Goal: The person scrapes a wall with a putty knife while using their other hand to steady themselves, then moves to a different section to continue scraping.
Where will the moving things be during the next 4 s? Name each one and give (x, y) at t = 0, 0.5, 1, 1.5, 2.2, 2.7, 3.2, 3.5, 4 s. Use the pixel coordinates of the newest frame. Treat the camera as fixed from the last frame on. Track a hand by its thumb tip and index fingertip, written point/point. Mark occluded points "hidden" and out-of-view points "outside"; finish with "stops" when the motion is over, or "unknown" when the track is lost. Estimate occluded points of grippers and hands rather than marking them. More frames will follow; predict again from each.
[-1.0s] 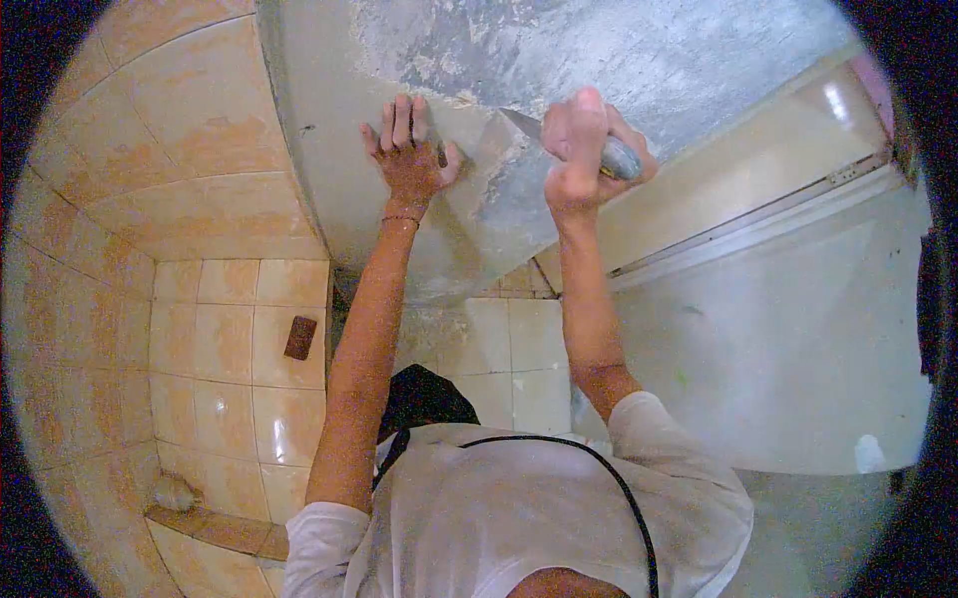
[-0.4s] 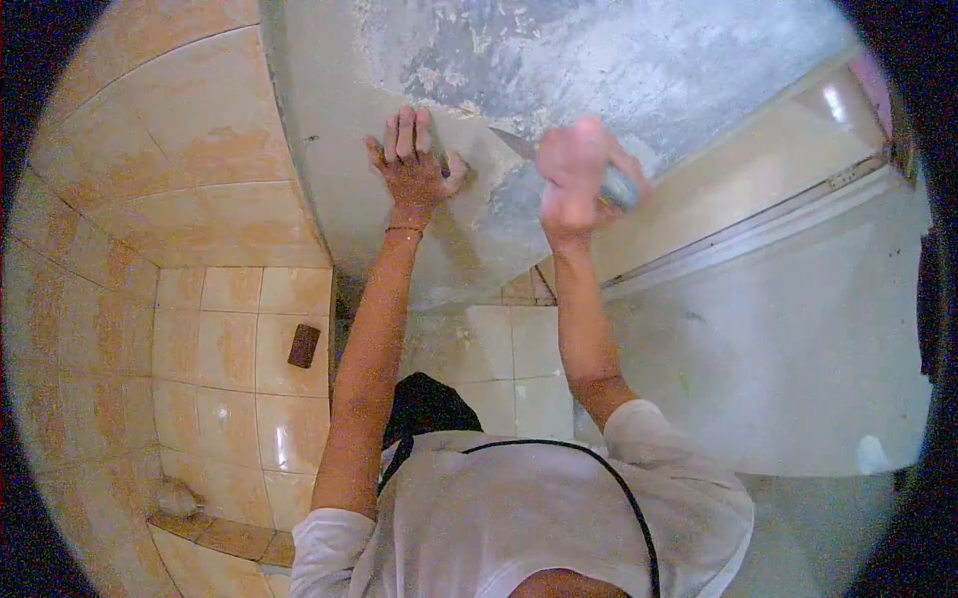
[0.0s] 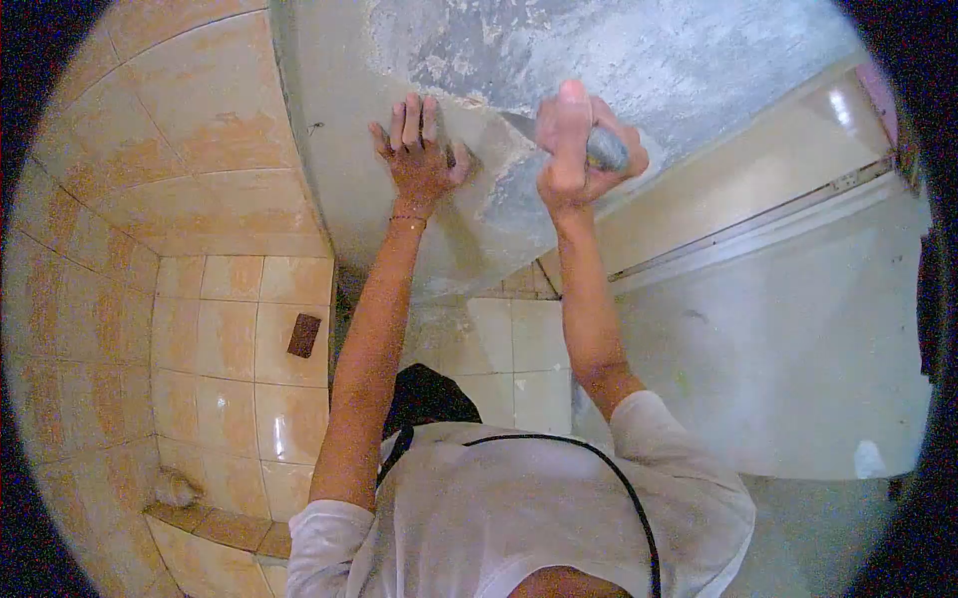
putty knife with gray-blue handle: (563, 135) (554, 139) (554, 136) (559, 137) (587, 151) (586, 160) (577, 157) (596, 159) (578, 157)
right hand: (567, 97)/(555, 104) (544, 107)/(540, 111) (574, 97)/(558, 101) (561, 97)/(556, 106) (590, 115)/(578, 133) (606, 129)/(599, 164) (570, 133)/(569, 127) (606, 124)/(591, 124) (573, 126)/(567, 125)

